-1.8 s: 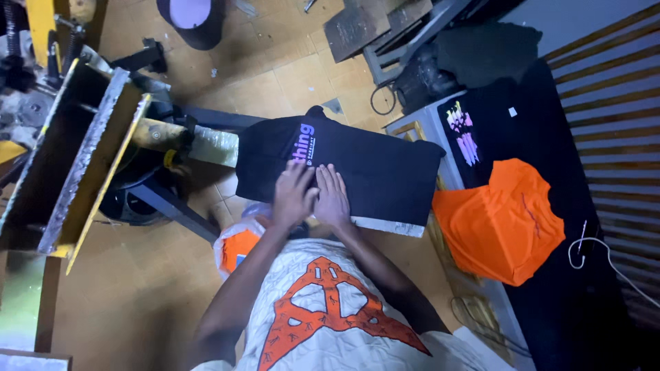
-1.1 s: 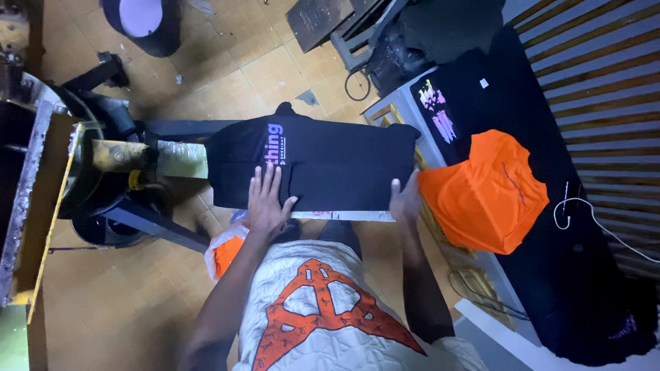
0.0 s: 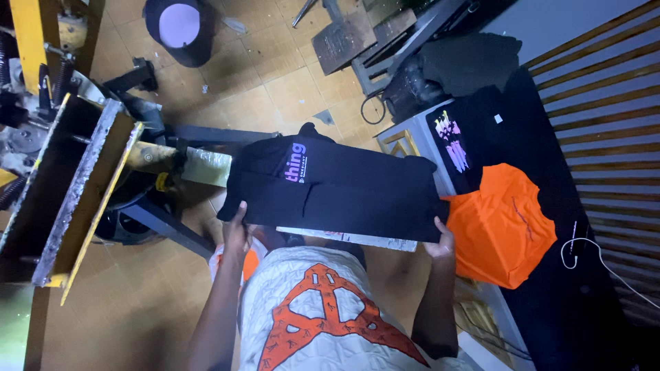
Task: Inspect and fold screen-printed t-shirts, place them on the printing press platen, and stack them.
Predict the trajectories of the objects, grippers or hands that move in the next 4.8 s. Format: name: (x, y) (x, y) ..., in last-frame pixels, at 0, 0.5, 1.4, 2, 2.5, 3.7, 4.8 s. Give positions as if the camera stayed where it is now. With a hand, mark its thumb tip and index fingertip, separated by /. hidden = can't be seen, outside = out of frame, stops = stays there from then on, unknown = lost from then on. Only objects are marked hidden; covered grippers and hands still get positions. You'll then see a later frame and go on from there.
black printed t-shirt: (333, 189) (328, 201) (328, 196) (331, 202) (331, 204) (327, 208) (323, 209)
left hand: (245, 201)/(241, 200) (235, 218)/(225, 215) (222, 182)/(222, 178) (284, 125)/(288, 136) (277, 131)/(269, 135) (237, 192)/(236, 180) (245, 157)/(236, 169)
right hand: (435, 214)/(431, 208) (436, 245)/(436, 237) (430, 188)/(435, 190) (435, 168)/(426, 172) (451, 176)/(449, 173) (443, 235)/(446, 226) (297, 185)/(303, 174)

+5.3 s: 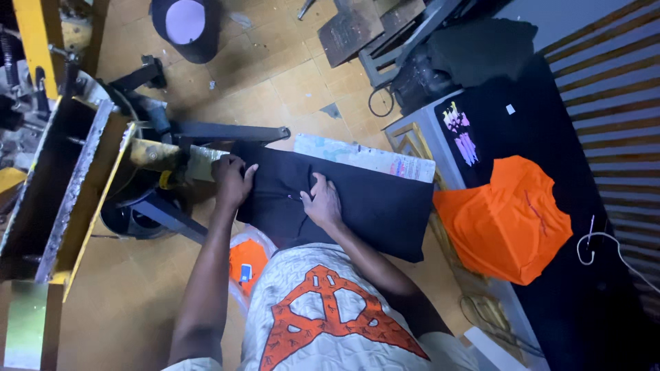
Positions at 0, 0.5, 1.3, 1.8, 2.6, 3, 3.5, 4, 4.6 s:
black printed t-shirt: (332, 204) (334, 203) (332, 201) (328, 201) (329, 201) (334, 206) (318, 204) (315, 197) (314, 196)
left hand: (255, 166)/(244, 169) (285, 172)/(270, 152) (312, 173)/(300, 141) (293, 164)/(281, 143) (250, 151)/(236, 143) (241, 184)/(221, 183) (297, 219)/(298, 220) (334, 240)/(322, 240) (321, 240)/(320, 253)
right hand: (302, 194)/(312, 176) (309, 181)/(311, 171) (363, 183)/(386, 165) (414, 186)/(434, 176) (441, 209)/(431, 200) (452, 218)/(464, 214) (380, 204)/(398, 179) (330, 202)/(335, 177) (323, 199)/(330, 179)

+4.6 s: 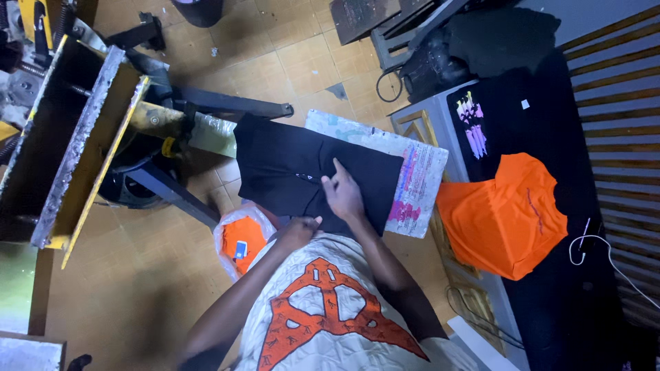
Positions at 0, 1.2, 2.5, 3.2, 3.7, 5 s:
black printed t-shirt: (318, 175) (319, 180) (324, 169) stops
left hand: (322, 221)/(319, 234) (347, 159)/(344, 143) (358, 137)/(358, 131) (403, 170)/(413, 156) (380, 183)/(384, 161) (366, 190)/(356, 139)
right hand: (327, 179)/(336, 159) (374, 182)/(386, 181) (388, 201)/(398, 190) (391, 215)/(394, 216) (391, 192)/(392, 184) (384, 132)/(399, 115)

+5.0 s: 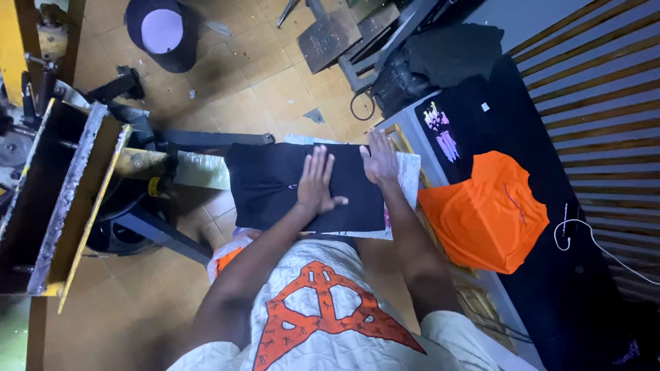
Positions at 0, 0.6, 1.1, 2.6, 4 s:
black printed t-shirt: (306, 188) (308, 189) (309, 190) (308, 189) (350, 189)
left hand: (348, 204)/(332, 158) (351, 216)/(336, 171) (347, 231)/(337, 191) (344, 226)/(336, 189) (340, 194)/(350, 188)
right hand: (358, 149)/(369, 132) (364, 211)/(384, 192) (347, 193)/(363, 171) (367, 187)/(376, 184) (353, 198)/(368, 173)

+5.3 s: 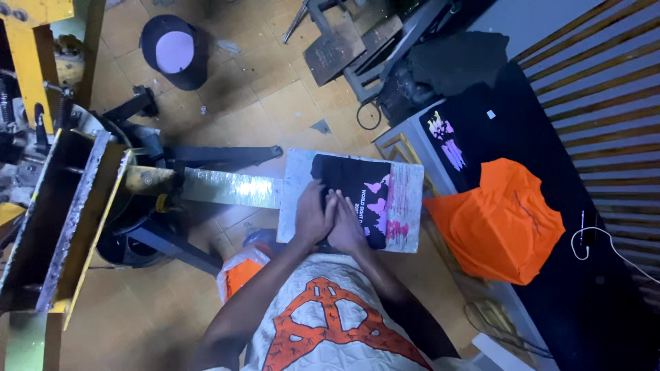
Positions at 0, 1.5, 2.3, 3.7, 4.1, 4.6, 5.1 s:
black printed t-shirt: (349, 201) (350, 201) (345, 201) (349, 201) (350, 202) (360, 207) (370, 231)
left hand: (334, 197)/(324, 185) (342, 183)/(333, 159) (336, 212)/(316, 186) (325, 229)/(312, 224) (327, 225)/(320, 220) (316, 194)/(314, 184) (325, 201)/(336, 199)
right hand: (328, 223)/(328, 196) (371, 173)/(386, 159) (370, 205)/(385, 188) (335, 226)/(324, 215) (329, 254)/(319, 216) (374, 213)/(382, 207) (420, 223)/(421, 218)

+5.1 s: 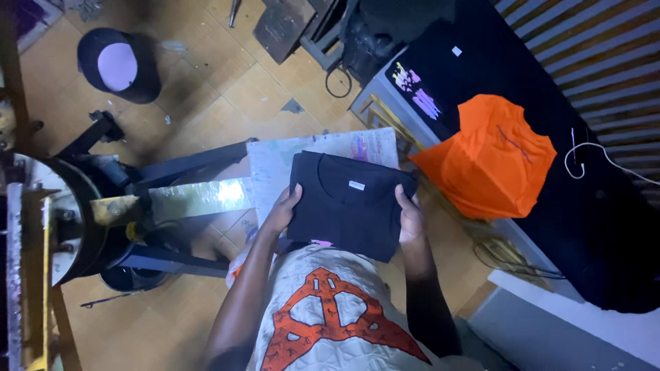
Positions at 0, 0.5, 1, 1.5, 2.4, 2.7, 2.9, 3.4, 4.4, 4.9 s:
black printed t-shirt: (349, 204) (412, 189) (426, 177) (419, 151) (454, 66) (439, 65) (430, 75) (434, 67) (437, 59) (437, 59)
left hand: (296, 184)/(309, 179) (391, 157)/(389, 160) (386, 156)/(383, 156) (385, 132)/(377, 135) (453, 43)/(438, 31) (423, 41)/(412, 35) (408, 62)/(396, 59) (425, 50)/(414, 41) (456, 86)/(434, 62) (452, 92)/(431, 65)
right hand: (395, 185)/(396, 179) (466, 179)/(464, 188) (479, 151)/(473, 157) (455, 115)/(450, 120) (480, 71)/(478, 70) (470, 71)/(468, 77) (463, 82)/(463, 86) (464, 81)/(475, 75) (429, 51)/(427, 29) (446, 69)/(450, 47)

